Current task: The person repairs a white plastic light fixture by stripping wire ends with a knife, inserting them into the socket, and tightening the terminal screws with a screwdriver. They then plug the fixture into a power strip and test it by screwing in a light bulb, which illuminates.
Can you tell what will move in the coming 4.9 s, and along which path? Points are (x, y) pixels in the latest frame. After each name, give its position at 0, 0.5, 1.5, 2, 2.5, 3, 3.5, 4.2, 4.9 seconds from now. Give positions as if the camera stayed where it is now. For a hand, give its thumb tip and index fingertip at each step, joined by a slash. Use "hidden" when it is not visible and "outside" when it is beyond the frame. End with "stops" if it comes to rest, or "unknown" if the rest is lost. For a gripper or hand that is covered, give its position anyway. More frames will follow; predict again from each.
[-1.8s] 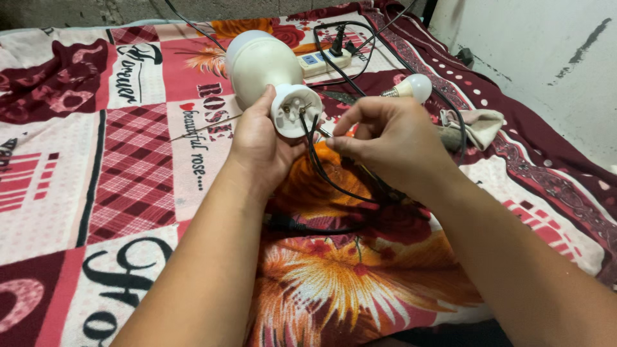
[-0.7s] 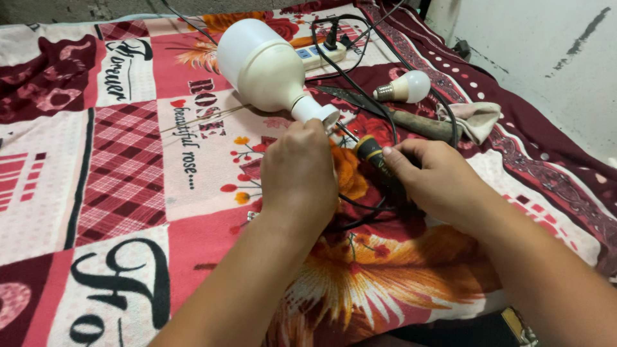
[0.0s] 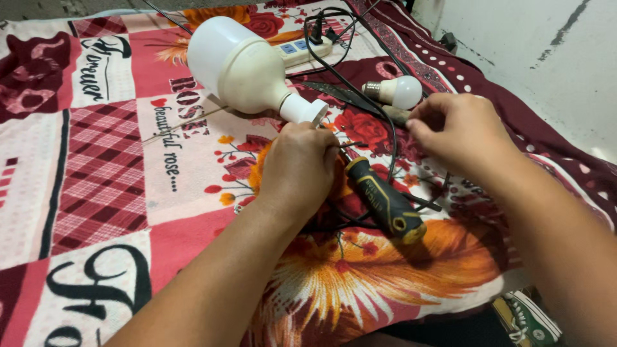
large white bulb with socket: (241, 67) (241, 70) (244, 64) (238, 55) (238, 58) (242, 58) stops
dark-bladed knife: (382, 109) (395, 93) (403, 155) (393, 149) (402, 159) (401, 157) (400, 158) (391, 154) (392, 157)
left hand: (333, 148)/(334, 149) (341, 152)/(335, 151) (310, 145)/(308, 144) (322, 145)/(321, 145) (332, 145)/(325, 147) (333, 144)/(328, 142) (332, 147)/(330, 145) (327, 151)/(329, 150) (329, 146)/(327, 149)
right hand: (411, 127)/(416, 121) (419, 98)/(427, 120) (420, 170)/(413, 159) (417, 169)/(414, 152) (419, 179)/(411, 154) (418, 181)/(398, 142) (422, 184)/(399, 144) (413, 179)/(384, 149) (398, 172)/(375, 137)

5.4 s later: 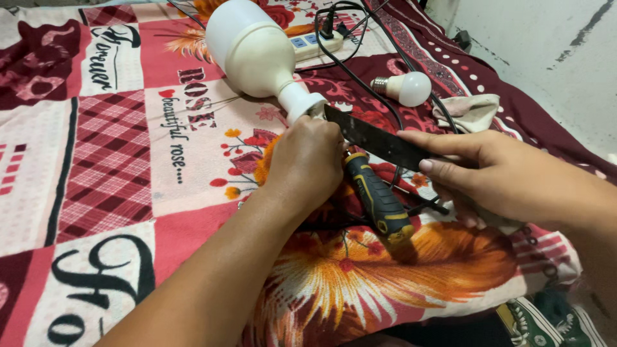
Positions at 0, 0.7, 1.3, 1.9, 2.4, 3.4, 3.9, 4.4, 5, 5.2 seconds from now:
large white bulb with socket: (254, 54) (221, 49) (223, 57) (224, 58) (227, 54) (233, 54) stops
black power cord: (345, 216) (321, 207) (323, 213) (325, 213) (329, 217) (335, 212) stops
dark-bladed knife: (409, 156) (369, 135) (396, 158) (397, 162) (397, 143) (406, 158) (408, 162) (410, 164) (409, 161) (408, 156)
left hand: (340, 142)/(333, 150) (307, 127)/(297, 135) (329, 136)/(317, 146) (328, 137)/(319, 143) (334, 139)/(330, 140) (338, 143)/(334, 141) (337, 145)/(336, 142) (337, 144)/(336, 142) (336, 146)/(337, 145) (333, 150)/(335, 149)
right hand: (420, 169)/(405, 139) (388, 159)/(364, 125) (407, 180)/(390, 142) (420, 189)/(398, 150) (420, 170)/(386, 134) (427, 185)/(407, 150) (427, 188)/(414, 153) (430, 189)/(416, 154) (435, 191)/(414, 154) (434, 183)/(406, 148)

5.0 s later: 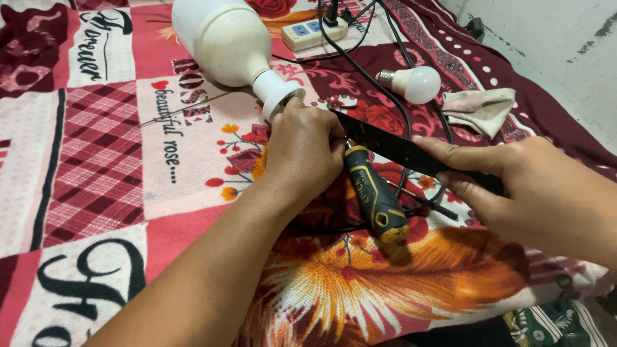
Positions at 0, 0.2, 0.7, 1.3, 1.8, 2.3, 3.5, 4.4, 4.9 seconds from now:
dark-bladed knife: (416, 157) (416, 152) (407, 146) (414, 147) (412, 151) (395, 143) (407, 153) (392, 139) (407, 148)
left hand: (338, 140)/(340, 138) (335, 144)/(338, 143) (336, 143)/(339, 141) (339, 129)/(333, 133) (340, 130)/(336, 136) (342, 137)/(335, 140) (336, 130)/(327, 138) (331, 136)/(328, 132) (328, 136)/(331, 129)
right hand: (445, 190)/(422, 149) (443, 182)/(414, 143) (429, 170)/(394, 140) (433, 172)/(418, 134) (432, 177)/(410, 140) (419, 170)/(383, 130) (425, 179)/(405, 141) (401, 161)/(383, 129) (425, 174)/(407, 135)

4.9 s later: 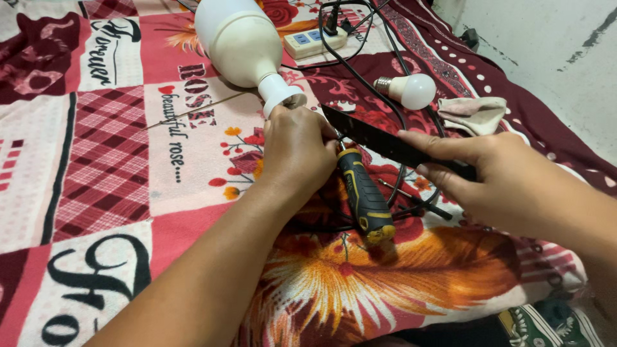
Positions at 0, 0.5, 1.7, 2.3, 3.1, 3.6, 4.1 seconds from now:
large white bulb with socket: (242, 46) (247, 46) (247, 47) (247, 48) (249, 48) (254, 46) (255, 47)
dark-bladed knife: (407, 153) (408, 158) (395, 150) (403, 151) (403, 161) (388, 154) (404, 150)
left hand: (331, 141)/(335, 135) (337, 140)/(329, 141) (341, 138)/(336, 136) (337, 142)/(330, 140) (340, 145)/(337, 142) (338, 151)/(337, 148) (349, 147)/(347, 144)
right hand: (424, 178)/(407, 141) (424, 185)/(406, 149) (407, 172)/(388, 140) (416, 177)/(397, 139) (415, 185)/(398, 149) (417, 182)/(383, 143) (425, 178)/(397, 139)

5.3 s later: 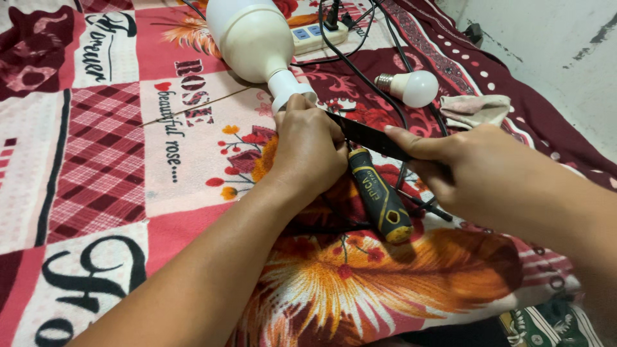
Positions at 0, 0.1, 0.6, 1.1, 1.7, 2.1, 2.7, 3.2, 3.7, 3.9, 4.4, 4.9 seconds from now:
large white bulb with socket: (254, 41) (254, 42) (252, 45) (258, 50) (258, 59) (260, 58) (265, 57) (264, 55) (268, 50) (264, 54) stops
black power cord: (334, 210) (334, 210) (333, 208) (327, 205) (327, 204) (323, 197) (327, 205) (340, 216) (334, 208) (331, 205) (337, 211) (333, 212)
dark-bladed knife: (397, 147) (396, 149) (415, 133) (411, 144) (356, 120) stops
left hand: (340, 145)/(340, 143) (339, 143)/(340, 142) (344, 136)/(342, 132) (355, 135)/(348, 132) (368, 138)/(371, 134) (360, 139)/(355, 135) (358, 132)/(359, 126) (369, 148)/(362, 140) (361, 139)/(355, 133) (363, 134)/(360, 132) (364, 136)/(358, 134) (356, 140)/(354, 134)
right hand: (423, 178)/(380, 129) (428, 179)/(387, 136) (435, 157)/(437, 135) (417, 146)/(419, 122) (385, 137)/(379, 140) (391, 159)/(371, 147) (383, 127)/(372, 139) (380, 151)/(389, 143) (381, 145)/(377, 145) (378, 138)/(370, 131) (384, 139)/(387, 144) (381, 143)/(373, 145)

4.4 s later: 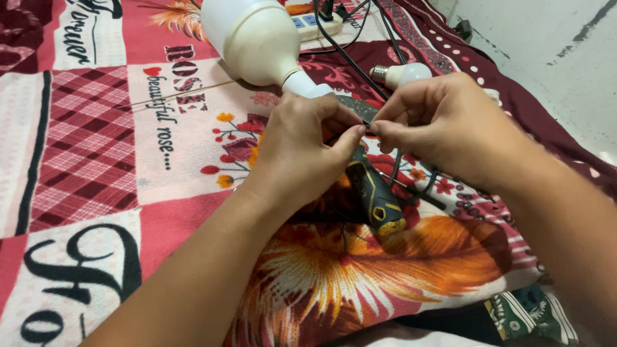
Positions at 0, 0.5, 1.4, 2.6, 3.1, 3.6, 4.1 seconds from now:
large white bulb with socket: (255, 41) (258, 40) (262, 40) (259, 42) (266, 43) (276, 39) (276, 39)
left hand: (361, 129)/(354, 127) (352, 132)/(350, 126) (365, 128)/(360, 118) (358, 136)/(357, 132) (356, 141)/(358, 135) (356, 136)/(367, 131) (350, 139)/(353, 136)
right hand: (380, 133)/(382, 138) (376, 137)/(368, 138) (384, 126)/(387, 130) (381, 143)/(374, 128) (392, 122)/(383, 142) (389, 153)/(389, 149) (369, 147)/(374, 132)

